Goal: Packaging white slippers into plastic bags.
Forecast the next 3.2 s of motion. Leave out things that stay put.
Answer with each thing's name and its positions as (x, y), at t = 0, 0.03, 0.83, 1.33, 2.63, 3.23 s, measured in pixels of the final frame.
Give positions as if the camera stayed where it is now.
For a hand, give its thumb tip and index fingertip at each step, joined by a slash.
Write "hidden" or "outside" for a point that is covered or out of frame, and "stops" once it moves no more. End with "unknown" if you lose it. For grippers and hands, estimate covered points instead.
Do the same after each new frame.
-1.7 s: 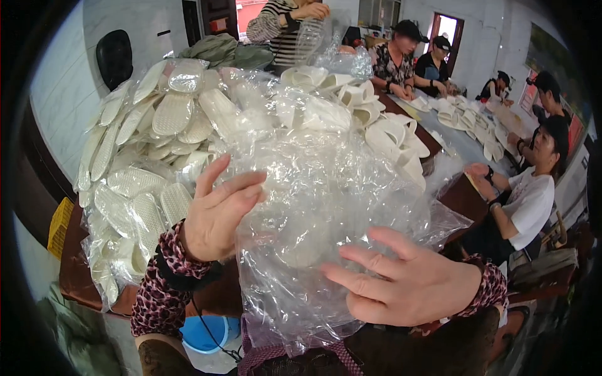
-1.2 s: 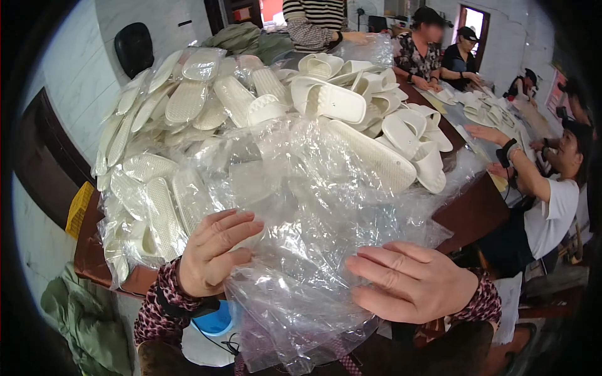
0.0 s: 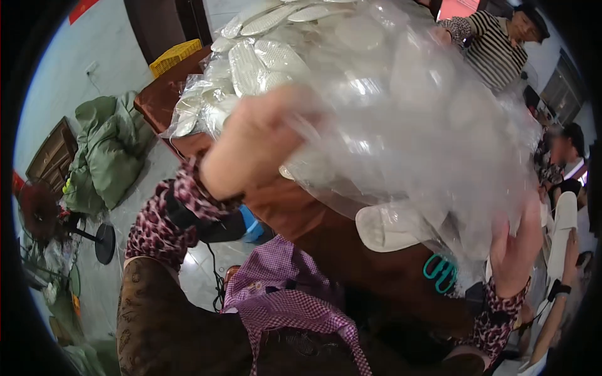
stack of clear plastic bags: (414, 132) (403, 118) (170, 88) (167, 101) (279, 116) (292, 121)
clear plastic slipper bag: hidden hidden (278, 122) (285, 112) (446, 130) (526, 127)
left hand: (312, 136)/(326, 121) (294, 119)/(306, 105) (107, 122)/(110, 113) (108, 145)/(108, 136) (211, 111)/(217, 104) (227, 113)/(232, 108)
right hand: (495, 214)/(510, 179) (499, 212)/(515, 176) (307, 196)/(299, 162) (307, 156)/(307, 146) (497, 102)/(496, 103) unknown

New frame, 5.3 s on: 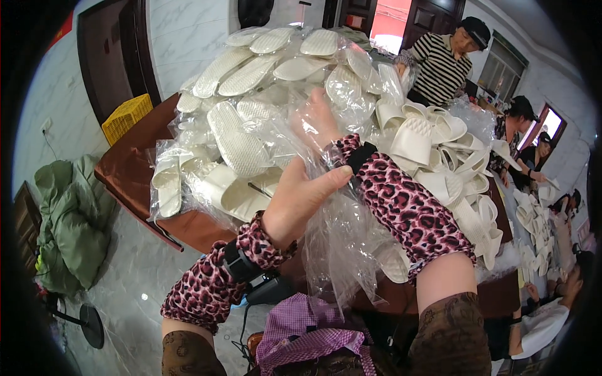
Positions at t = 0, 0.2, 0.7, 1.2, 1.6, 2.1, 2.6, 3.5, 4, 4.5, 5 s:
stack of clear plastic bags: (329, 230) (328, 236) (258, 253) (192, 260) (194, 256) (215, 246) (230, 244) (238, 240) (245, 230) (271, 222) (271, 222)
clear plastic slipper bag: (310, 155) (299, 162) hidden hidden hidden hidden hidden hidden hidden hidden hidden
clear plastic slipper bag: (249, 132) (249, 132) (249, 132) (261, 140) (287, 133) (388, 156) (390, 180) (411, 161) (460, 97) (501, 127) (272, 200)
left hand: (337, 168)/(328, 161) (311, 190)/(312, 171) (199, 265)/(201, 258) (146, 309)/(138, 297) (146, 306)/(140, 287) (159, 273)/(158, 270) (168, 258)/(170, 255) (174, 252)/(178, 249) (186, 239)/(188, 237) (208, 231)/(213, 226) (229, 249)/(217, 216)
right hand: (303, 108)/(294, 107) (295, 122)/(292, 120) (326, 155)/(327, 153) (294, 166)/(294, 172) (330, 120)/(328, 126) (414, 104)/(412, 113) (406, 158)/(403, 163) (442, 103)/(439, 98) (526, 54)/(520, 49) (518, 8)/outside (257, 107)/(254, 88)

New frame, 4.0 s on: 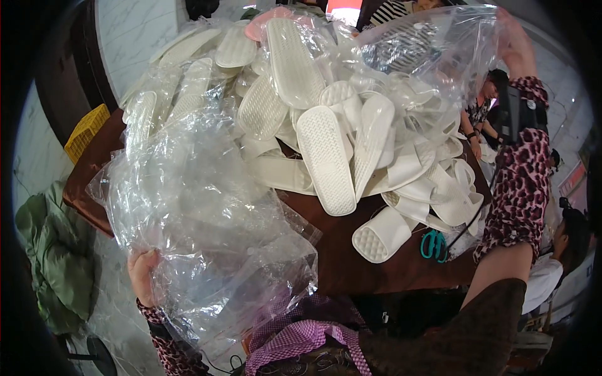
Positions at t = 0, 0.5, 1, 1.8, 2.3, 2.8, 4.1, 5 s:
stack of clear plastic bags: (207, 230) (227, 221) (229, 220) (230, 238) (168, 252) (134, 217) (172, 149) (94, 142)
clear plastic slipper bag: (428, 61) (479, 93) (213, 204) hidden hidden hidden hidden hidden
left hand: (152, 251)/(153, 248) (167, 240)/(172, 234) (191, 254)/(176, 222) (191, 255)/(197, 245) (152, 291)/(147, 278) (184, 286)/(185, 274) (158, 186)/(155, 172) (50, 179)/(53, 172)

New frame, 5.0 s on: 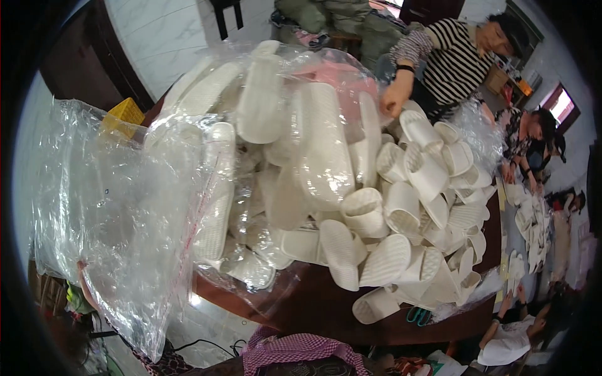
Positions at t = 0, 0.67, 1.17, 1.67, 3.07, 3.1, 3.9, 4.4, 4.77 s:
stack of clear plastic bags: (118, 216) (87, 264) (72, 251) (77, 282) (95, 264) (92, 267) (36, 230) (131, 195) (130, 195)
left hand: (92, 270)/(90, 256) (82, 317)/(73, 306) (80, 314)/(71, 300) unknown
right hand: (381, 310)/(380, 313) (358, 322)/(359, 308) (354, 321)/(352, 305) unknown

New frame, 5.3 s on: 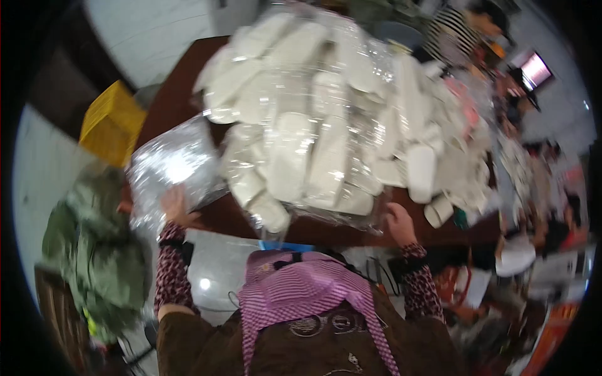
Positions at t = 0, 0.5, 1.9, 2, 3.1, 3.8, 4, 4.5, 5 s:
stack of clear plastic bags: (177, 171) (175, 174) (183, 160) stops
clear plastic slipper bag: (325, 169) (325, 169) (347, 170) (349, 172) (451, 142) (521, 162) (528, 144) (460, 84) (445, 64)
clear plastic slipper bag: (406, 99) (406, 99) (406, 99) (406, 99) (406, 99) (428, 82) (425, 84) (398, 80) (411, 88)
left hand: (197, 216)/(181, 183) (208, 206)/(189, 181) (316, 185)/(313, 191) (320, 184)/(317, 190) (392, 129)/(385, 130) (418, 90)/(417, 94) (413, 68)/(413, 71) (381, 79)/(384, 84) (387, 78)/(391, 84)
right hand: (388, 215)/(388, 206) (367, 173)/(373, 166) (343, 213)/(347, 188) (347, 211)/(351, 188) (495, 131)/(493, 130) (548, 177)/(544, 174) (560, 181)/(556, 180) (490, 116)/(492, 109) (446, 123)/(452, 115)

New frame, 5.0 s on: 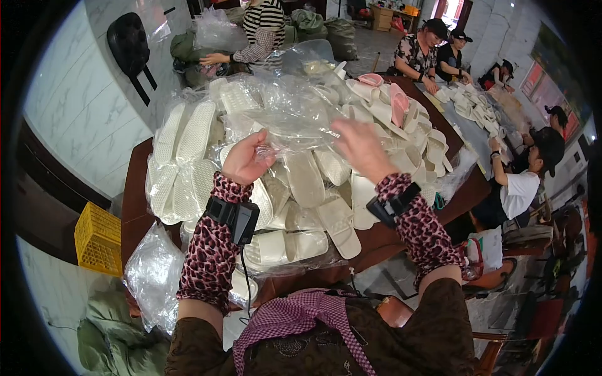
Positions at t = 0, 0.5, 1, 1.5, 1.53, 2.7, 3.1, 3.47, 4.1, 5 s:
clear plastic slipper bag: (306, 80) (307, 87) (353, 39) (391, 31) (371, 34) (307, 101) (311, 54) (323, 18) (177, 73) (129, 249)
clear plastic slipper bag: (287, 127) (305, 110) (353, 90) (391, 33) (372, 36) hidden hidden hidden hidden hidden
clear plastic slipper bag: (309, 174) (309, 174) (309, 174) (317, 169) (307, 165) (318, 134) (329, 91) (337, 23) (187, 73) (114, 259)
left hand: (264, 131)/(271, 133) (260, 133)/(275, 142) (297, 199)/(292, 199) (296, 184)/(297, 183) (286, 178)/(289, 178) (269, 133)/(279, 136) (278, 186)/(284, 191) (278, 198)/(284, 203) (189, 200)/(157, 180) (87, 243)/(86, 234)
right hand: (341, 138)/(341, 126) (343, 90)/(345, 88) (382, 32)/(381, 23) outside outside (353, 112)/(353, 112) (347, 32)/(351, 30) outside (195, 14)/(206, 24) (83, 155)/(119, 153)

